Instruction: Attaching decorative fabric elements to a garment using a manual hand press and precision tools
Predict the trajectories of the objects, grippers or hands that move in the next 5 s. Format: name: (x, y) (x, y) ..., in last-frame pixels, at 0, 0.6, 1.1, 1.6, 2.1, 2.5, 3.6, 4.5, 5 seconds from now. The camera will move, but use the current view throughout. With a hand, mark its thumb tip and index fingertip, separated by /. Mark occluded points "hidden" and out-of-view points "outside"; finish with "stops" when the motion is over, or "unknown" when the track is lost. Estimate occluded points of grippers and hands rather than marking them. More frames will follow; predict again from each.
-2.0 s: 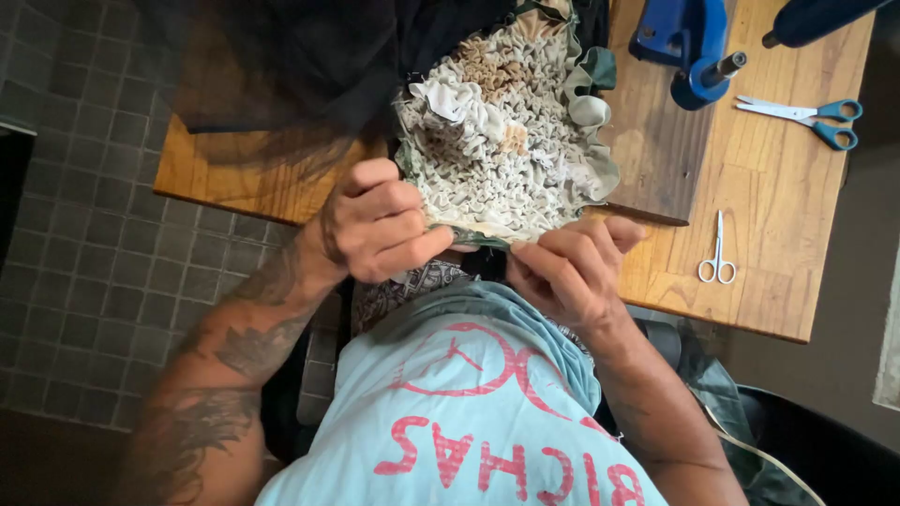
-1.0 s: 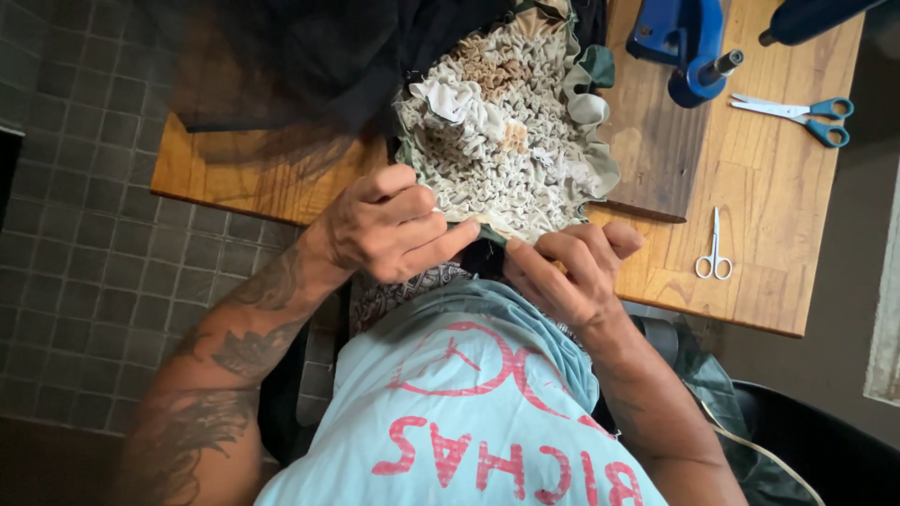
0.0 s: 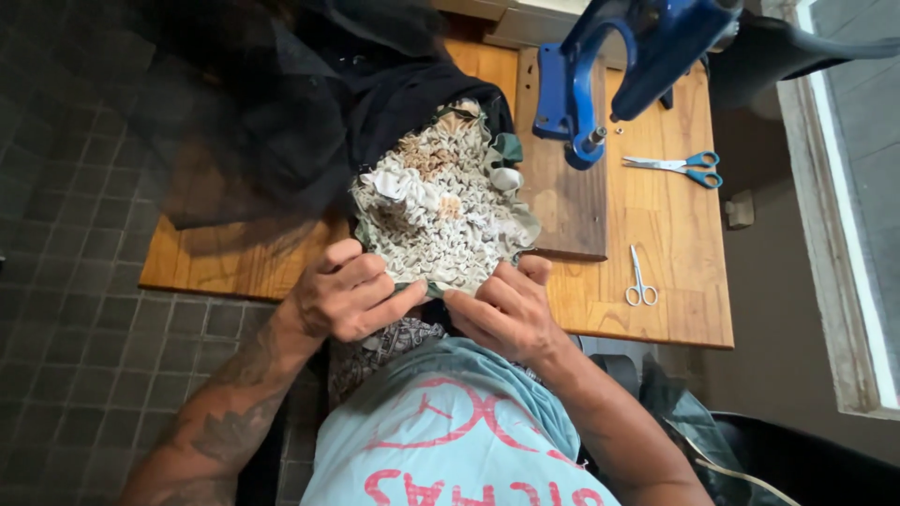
left hand: (406, 293)/(427, 283) (433, 293)/(428, 290) (432, 277)/(415, 286) (426, 261)/(411, 279) (421, 252)/(410, 275) (443, 278)/(419, 278) (445, 269)/(433, 276) (438, 277)/(439, 248) (436, 261)/(438, 249)
right hand: (452, 302)/(448, 298) (442, 298)/(448, 290) (450, 288)/(454, 281) (450, 283)/(449, 280) (457, 268)/(456, 279) (455, 267)/(455, 276) (452, 273)/(447, 270) (461, 269)/(466, 264) (456, 273)/(463, 264)

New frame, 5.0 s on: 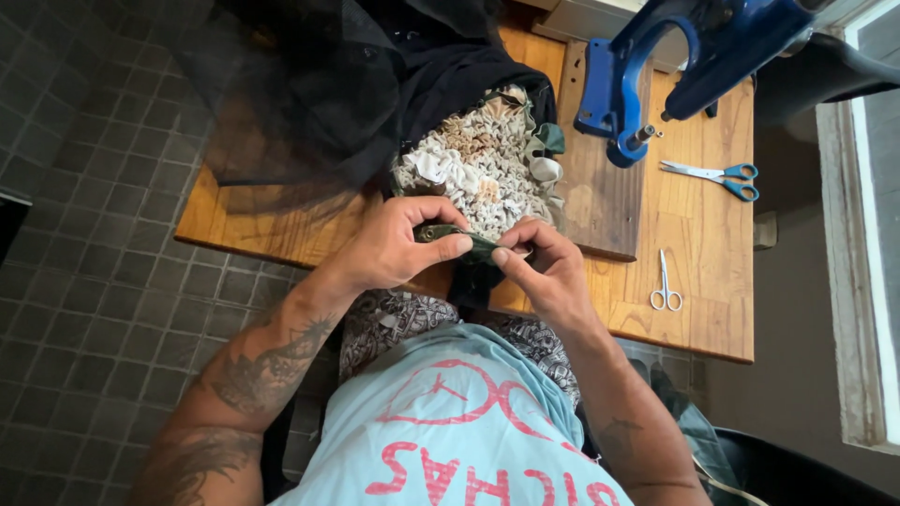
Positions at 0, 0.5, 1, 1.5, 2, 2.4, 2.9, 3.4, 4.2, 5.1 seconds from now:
left hand: (473, 240)/(475, 228) (465, 242)/(468, 241) (475, 239)/(470, 237) (476, 237)/(475, 247) (477, 227)/(475, 239) (474, 233)/(472, 237) (468, 234)/(478, 226) (476, 250)/(458, 224) (468, 239)/(451, 216) (473, 262)/(452, 226)
right hand: (490, 255)/(497, 246) (489, 258)/(497, 246) (491, 250)/(494, 243) (493, 244)/(495, 248) (484, 249)/(490, 241) (492, 253)/(493, 249) (495, 247)/(496, 239) (486, 267)/(489, 254) (488, 256)/(486, 244) (475, 249)/(475, 243)

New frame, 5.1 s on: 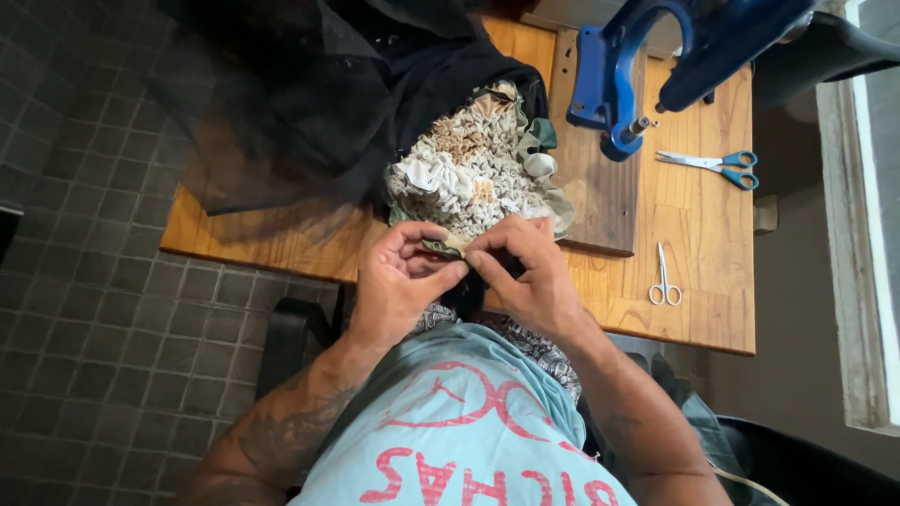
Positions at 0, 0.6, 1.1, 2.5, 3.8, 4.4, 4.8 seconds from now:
black tulle garment with cream and green ruffled bodice: (450, 163) (436, 159) (405, 179) (414, 171) (448, 125) (442, 116) (439, 112)
left hand: (468, 268)/(445, 232) (457, 260)/(441, 224) (459, 265)/(446, 232) (459, 259)/(448, 229) (532, 198)/(518, 153) (522, 163)/(506, 124) (507, 163)/(488, 128)
right hand: (468, 257)/(468, 251) (450, 240)/(448, 226) (366, 44)/(371, 21) (393, 5)/outside (650, 127)/(655, 127) (650, 115)/(650, 119) (673, 111)/(661, 126)

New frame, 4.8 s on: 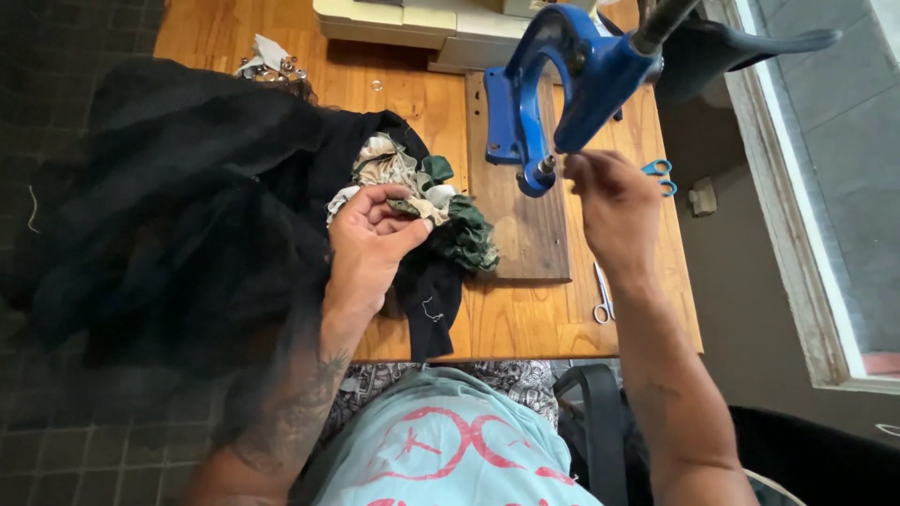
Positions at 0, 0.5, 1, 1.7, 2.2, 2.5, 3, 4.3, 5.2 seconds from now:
black tulle garment with cream and green ruffled bodice: (352, 183) (321, 209) (286, 249) (296, 239) (290, 237) (292, 233) (293, 232) (306, 234) (296, 235)
left hand: (429, 220)/(404, 189) (416, 245)/(398, 219) (369, 298)/(352, 274) (361, 291)/(348, 268) (362, 289)/(343, 266) (363, 283)/(342, 261) (364, 281)/(343, 260) (375, 284)/(351, 257) (385, 285)/(359, 255)
right hand: (568, 155)/(561, 170) (243, 78)/(260, 55) (149, 128)/(174, 155) (228, 68)/(227, 40) (332, 88)/(332, 82) (402, 105)/(404, 113) (417, 100)/(412, 92) (488, 185)/(479, 185) (547, 251)/(536, 259)

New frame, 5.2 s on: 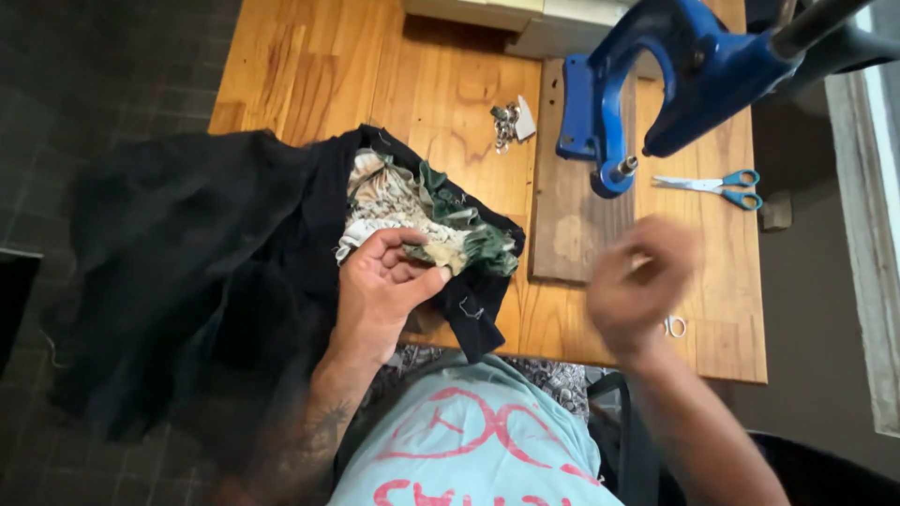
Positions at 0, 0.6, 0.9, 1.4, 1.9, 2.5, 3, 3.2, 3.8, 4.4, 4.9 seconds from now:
black tulle garment with cream and green ruffled bodice: (366, 211) (374, 221) (376, 219) (384, 215) (382, 209) (395, 204) (408, 196) stops
left hand: (446, 270)/(424, 236) (492, 292)/(468, 248) (497, 293)/(469, 223) (524, 282)/(524, 255) (537, 257)/(522, 270) (576, 267)/(578, 264) (610, 209)/(613, 210) (617, 220)/(613, 207) (611, 233)/(606, 215) (605, 209)/(607, 198) (618, 183)/(613, 172)
right hand: (622, 256)/(609, 264) (504, 296)/(493, 284) (513, 289)/(499, 279) (535, 272)/(526, 271) (557, 271)/(546, 273) (600, 263)/(587, 263) (633, 220)/(625, 218) (625, 221)/(617, 221) (613, 205)/(607, 197) (614, 210)/(612, 198) (630, 186)/(633, 171)

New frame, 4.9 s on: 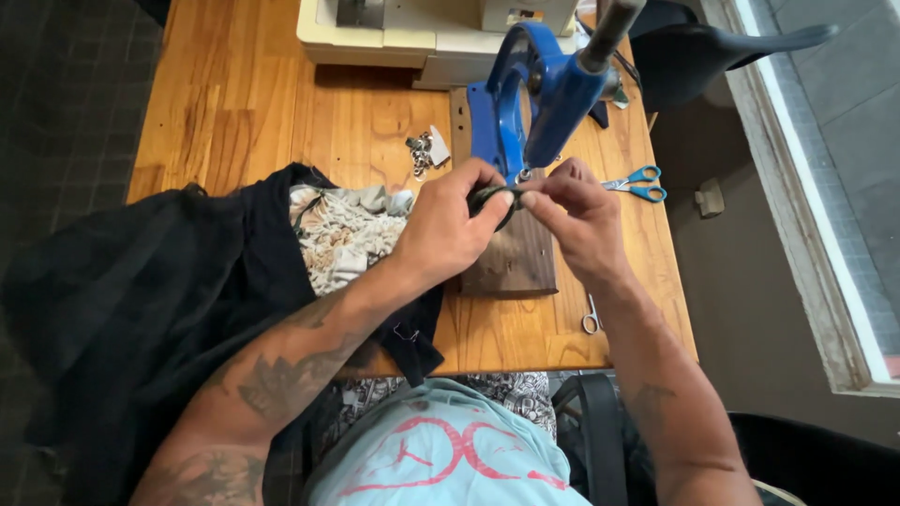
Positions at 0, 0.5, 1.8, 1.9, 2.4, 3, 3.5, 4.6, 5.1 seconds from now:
black tulle garment with cream and green ruffled bodice: (316, 239) (323, 234) (333, 214) stops
left hand: (508, 196)/(504, 186) (504, 190)/(507, 190) (514, 144)/(513, 140) (517, 144)/(516, 141) (514, 156)/(516, 149) (518, 176)/(522, 162) (518, 181)/(522, 169) (512, 160)/(515, 173) (523, 197)/(519, 180)
right hand: (523, 197)/(524, 183) (519, 198)/(523, 179) (518, 156)/(525, 140) (513, 155)/(525, 144) (520, 155)/(525, 148) (528, 171)/(538, 166) (536, 171)/(538, 169) (533, 176)/(541, 175) (532, 176)/(536, 169)

